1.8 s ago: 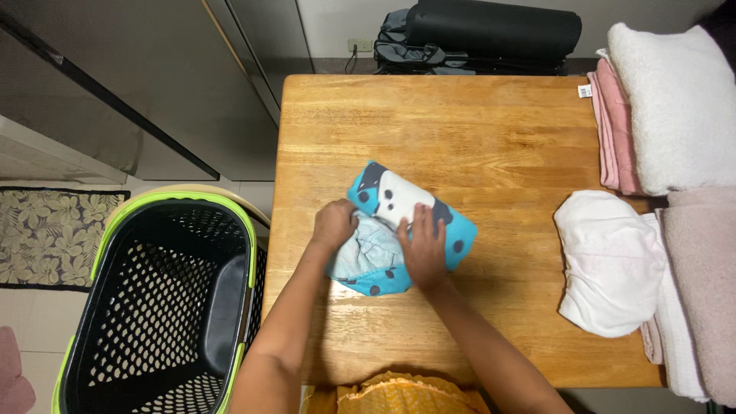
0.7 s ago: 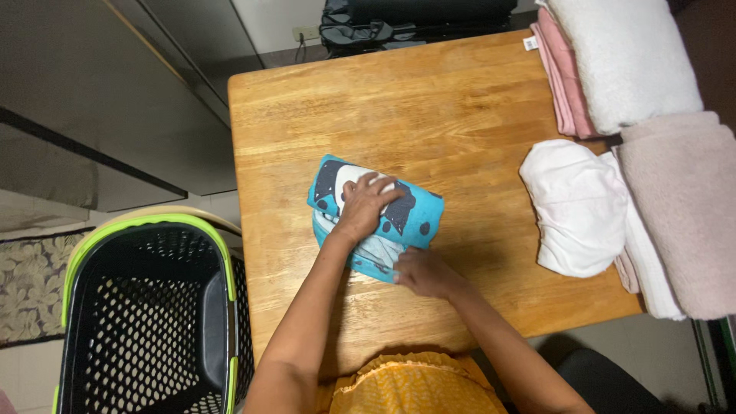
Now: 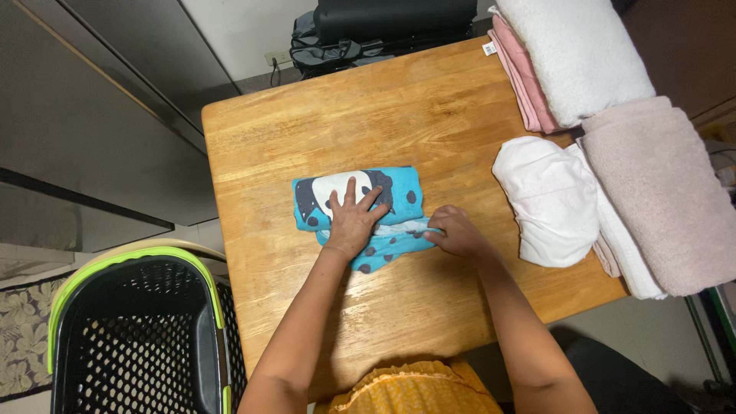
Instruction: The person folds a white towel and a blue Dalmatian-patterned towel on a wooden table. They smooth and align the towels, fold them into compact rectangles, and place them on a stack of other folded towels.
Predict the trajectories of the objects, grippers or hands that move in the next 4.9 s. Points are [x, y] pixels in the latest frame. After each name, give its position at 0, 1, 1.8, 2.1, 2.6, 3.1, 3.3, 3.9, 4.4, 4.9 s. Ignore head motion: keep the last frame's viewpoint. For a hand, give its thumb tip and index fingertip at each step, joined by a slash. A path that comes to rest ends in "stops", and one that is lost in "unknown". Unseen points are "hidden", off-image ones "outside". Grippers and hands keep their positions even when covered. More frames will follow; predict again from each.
blue spotted towel: [362, 216] [363, 220] [357, 224] [357, 224] [362, 223] [364, 228] [362, 227] [360, 234] [361, 241] [363, 240]
left hand: [376, 219]/[389, 208] [361, 182]/[357, 183] [334, 240]/[325, 237] [321, 234]/[316, 234] [323, 218]/[321, 228] [325, 251]/[318, 247] [317, 244]/[314, 243] [324, 265]/[316, 259] [320, 271]/[308, 267] [314, 264]/[302, 253]
right hand: [426, 237]/[431, 233] [364, 176]/[370, 173] [353, 189]/[357, 177] [351, 188]/[358, 177] [342, 215]/[339, 186] [323, 231]/[295, 233] [318, 230]/[294, 234] [310, 245]/[304, 249] [321, 244]/[305, 247] [321, 239]/[305, 243]

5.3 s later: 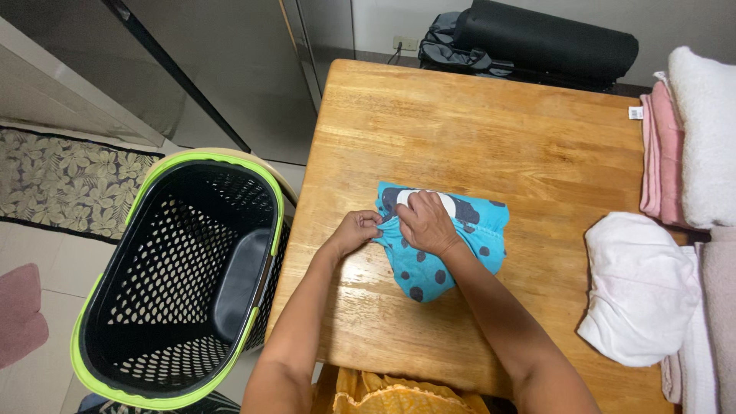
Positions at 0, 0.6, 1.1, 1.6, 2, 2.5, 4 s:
blue spotted towel: [439, 237] [445, 236] [442, 239] [441, 240] [438, 232] [376, 233] [435, 233]
left hand: [380, 233]/[382, 225] [391, 213]/[393, 224] [388, 210]/[385, 219] [390, 207]/[386, 219] [388, 196]/[392, 197] [322, 218]/[322, 215] [380, 206]/[380, 205]
right hand: [403, 219]/[398, 209] [404, 198]/[411, 198] [403, 203]/[414, 199] [474, 228]/[488, 223] [475, 219]/[504, 213] [399, 210]/[425, 192] [470, 213]/[497, 201]

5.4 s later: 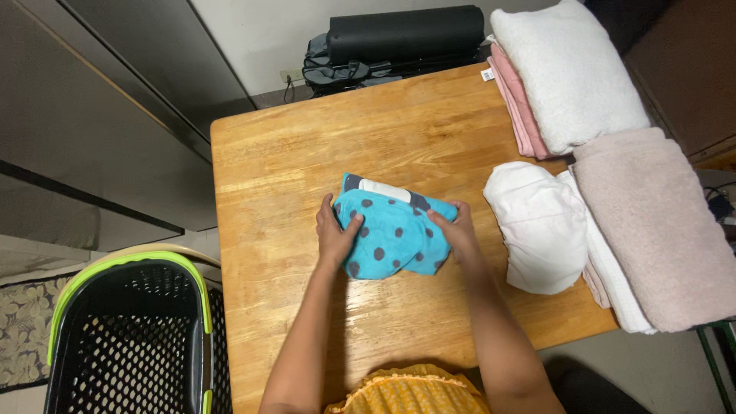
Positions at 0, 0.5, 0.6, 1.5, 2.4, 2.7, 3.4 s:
blue spotted towel: [392, 227] [394, 232] [390, 236] [472, 224] [567, 220] [568, 216] [574, 217]
left hand: [361, 217]/[328, 194] [383, 248]/[358, 223] [396, 262]/[366, 242] [469, 225]/[439, 198] [584, 229]/[535, 203] [575, 237]/[527, 211] [578, 227]/[566, 185]
right hand: [429, 212]/[447, 200] [380, 239]/[390, 188] [381, 238]/[389, 188] [482, 228]/[502, 205] [594, 204]/[598, 186] [587, 202]/[591, 179] [583, 206]/[597, 186]

